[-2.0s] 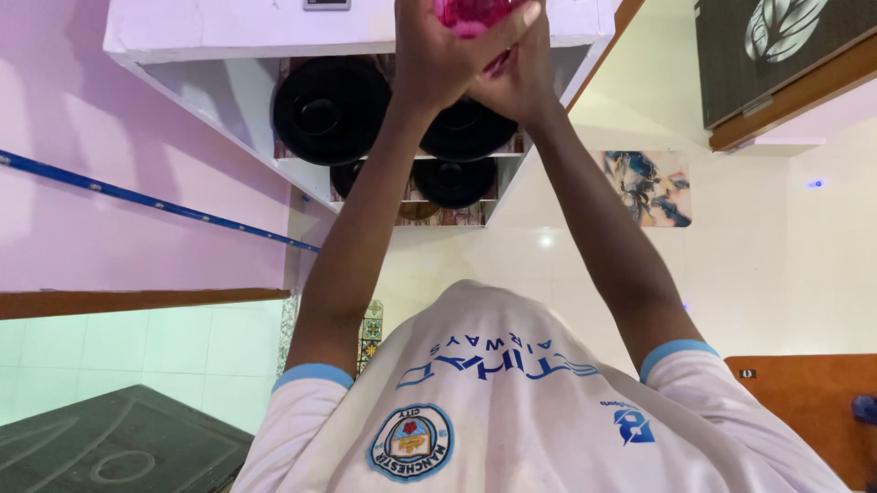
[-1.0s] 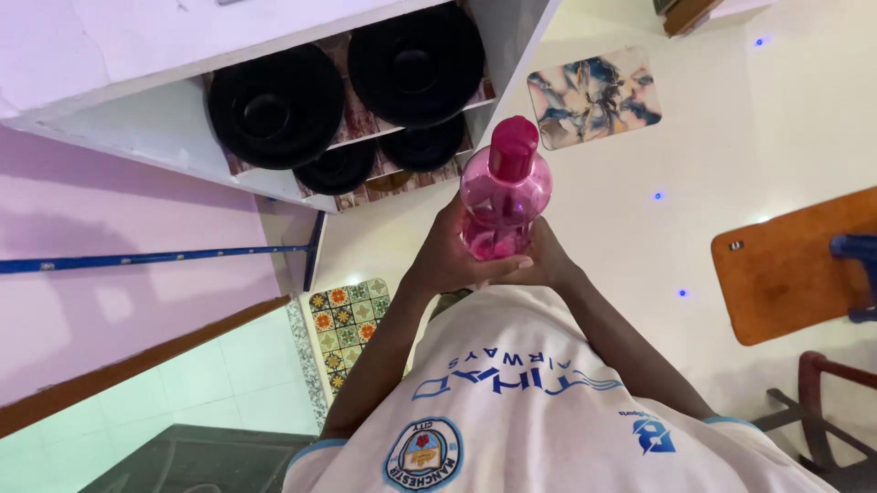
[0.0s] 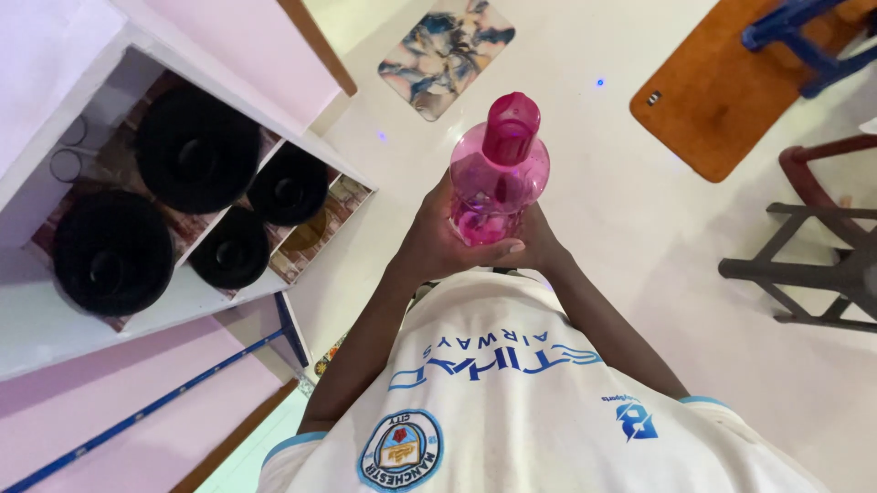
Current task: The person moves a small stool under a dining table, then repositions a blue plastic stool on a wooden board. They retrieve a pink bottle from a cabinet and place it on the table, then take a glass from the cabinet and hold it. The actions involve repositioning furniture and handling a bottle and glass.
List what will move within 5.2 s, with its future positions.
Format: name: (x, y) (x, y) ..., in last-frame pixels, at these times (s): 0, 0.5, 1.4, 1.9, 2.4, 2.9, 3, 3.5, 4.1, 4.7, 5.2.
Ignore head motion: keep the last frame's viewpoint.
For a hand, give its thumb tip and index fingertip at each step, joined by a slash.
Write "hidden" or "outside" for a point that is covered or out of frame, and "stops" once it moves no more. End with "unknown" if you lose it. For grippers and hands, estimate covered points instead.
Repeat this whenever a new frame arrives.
pink plastic bottle: (497, 175) (666, 177) (833, 81) outside outside outside outside outside outside outside outside
left hand: (518, 252)/(492, 158) (687, 244)/(685, 154) (842, 58)/(860, 35) outside outside outside outside outside outside outside outside
right hand: (482, 257)/(490, 175) (602, 252)/(626, 181) (732, 147)/(760, 102) (745, 43)/(773, 25) outside outside outside outside outside outside outside

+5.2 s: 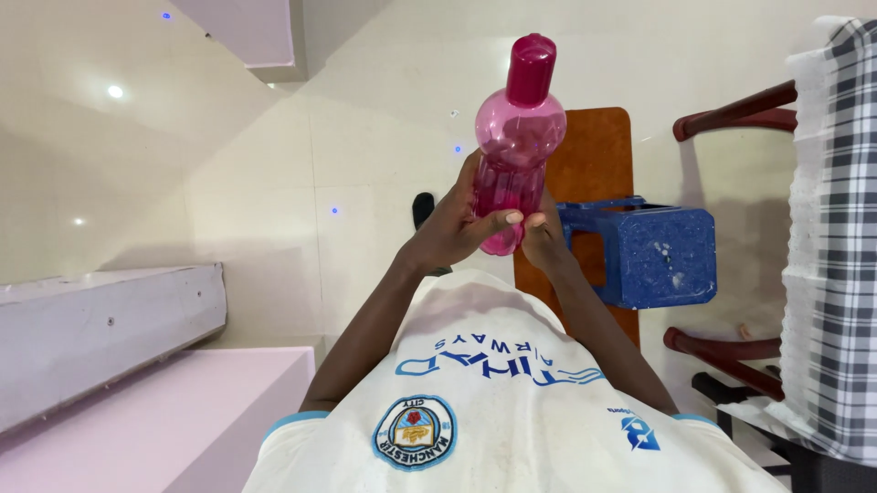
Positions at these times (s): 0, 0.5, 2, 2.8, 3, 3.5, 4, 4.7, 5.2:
pink plastic bottle: (517, 148) outside outside outside outside outside outside outside outside
left hand: (519, 219)/(499, 143) outside outside outside outside outside outside outside outside
right hand: (541, 225)/(506, 176) (523, 39)/(477, 32) outside outside outside outside outside outside outside

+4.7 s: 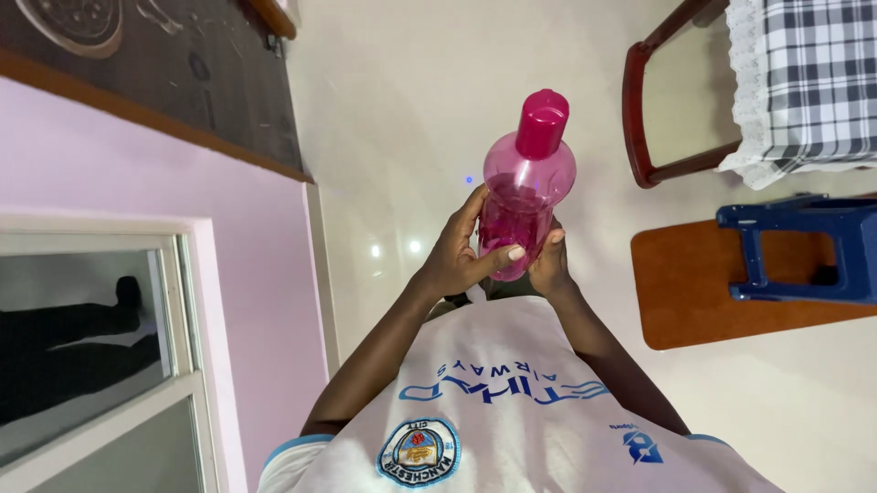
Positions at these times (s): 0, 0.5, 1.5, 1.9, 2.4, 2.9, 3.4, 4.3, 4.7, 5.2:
pink plastic bottle: (526, 186) (656, 53) outside outside outside outside outside outside stops
left hand: (522, 253)/(512, 178) (624, 146)/(623, 71) outside outside outside outside outside outside outside outside
right hand: (565, 234)/(512, 202) (664, 128)/(597, 104) outside outside outside outside outside outside outside outside

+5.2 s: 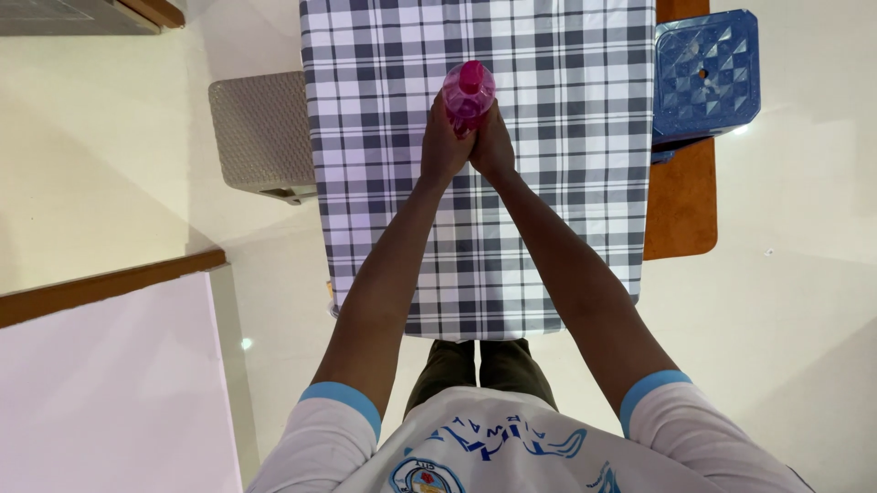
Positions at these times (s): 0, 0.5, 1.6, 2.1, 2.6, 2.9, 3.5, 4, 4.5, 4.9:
left hand: (480, 125)/(446, 84) (479, 139)/(425, 98) (538, 321)/(513, 268) (633, 406)/(638, 361) outside/(748, 464) outside/(795, 491) outside outside outside outside
right hand: (457, 130)/(478, 93) (457, 144)/(500, 99) (513, 317)/(558, 281) (602, 393)/(678, 371) (702, 490)/outside outside outside outside outside outside

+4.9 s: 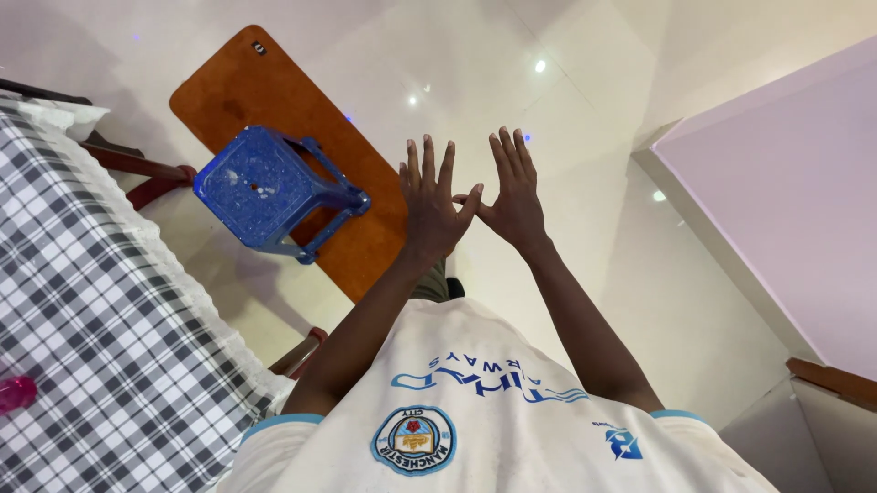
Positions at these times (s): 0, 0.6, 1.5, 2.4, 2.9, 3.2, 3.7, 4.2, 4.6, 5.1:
left hand: (480, 190)/(450, 144) (410, 11)/outside outside outside outside outside outside outside outside outside
right hand: (456, 200)/(494, 138) (387, 29)/outside outside outside outside outside outside outside outside outside

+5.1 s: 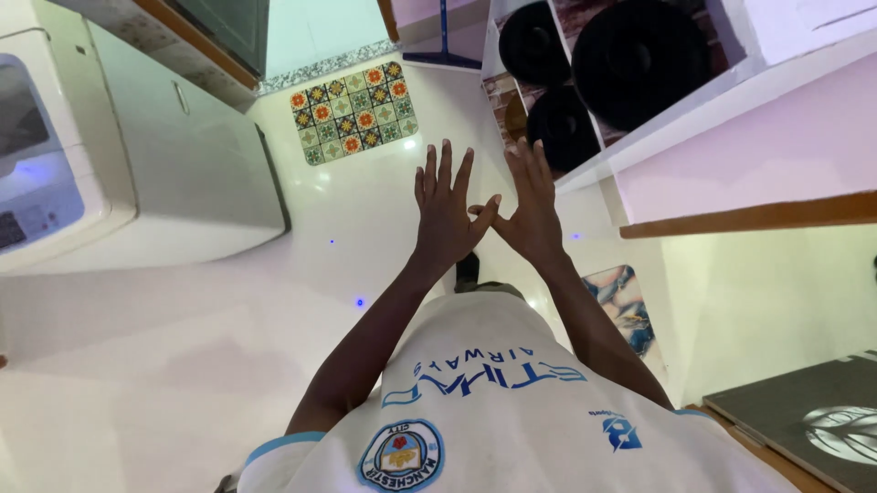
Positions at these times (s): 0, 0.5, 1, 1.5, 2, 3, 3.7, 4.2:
left hand: (497, 202)/(469, 153) (509, 115)/(493, 60) (489, 24)/outside outside outside outside outside outside
right hand: (472, 211)/(507, 152) (485, 117)/(539, 56) (471, 26)/outside outside outside outside outside outside

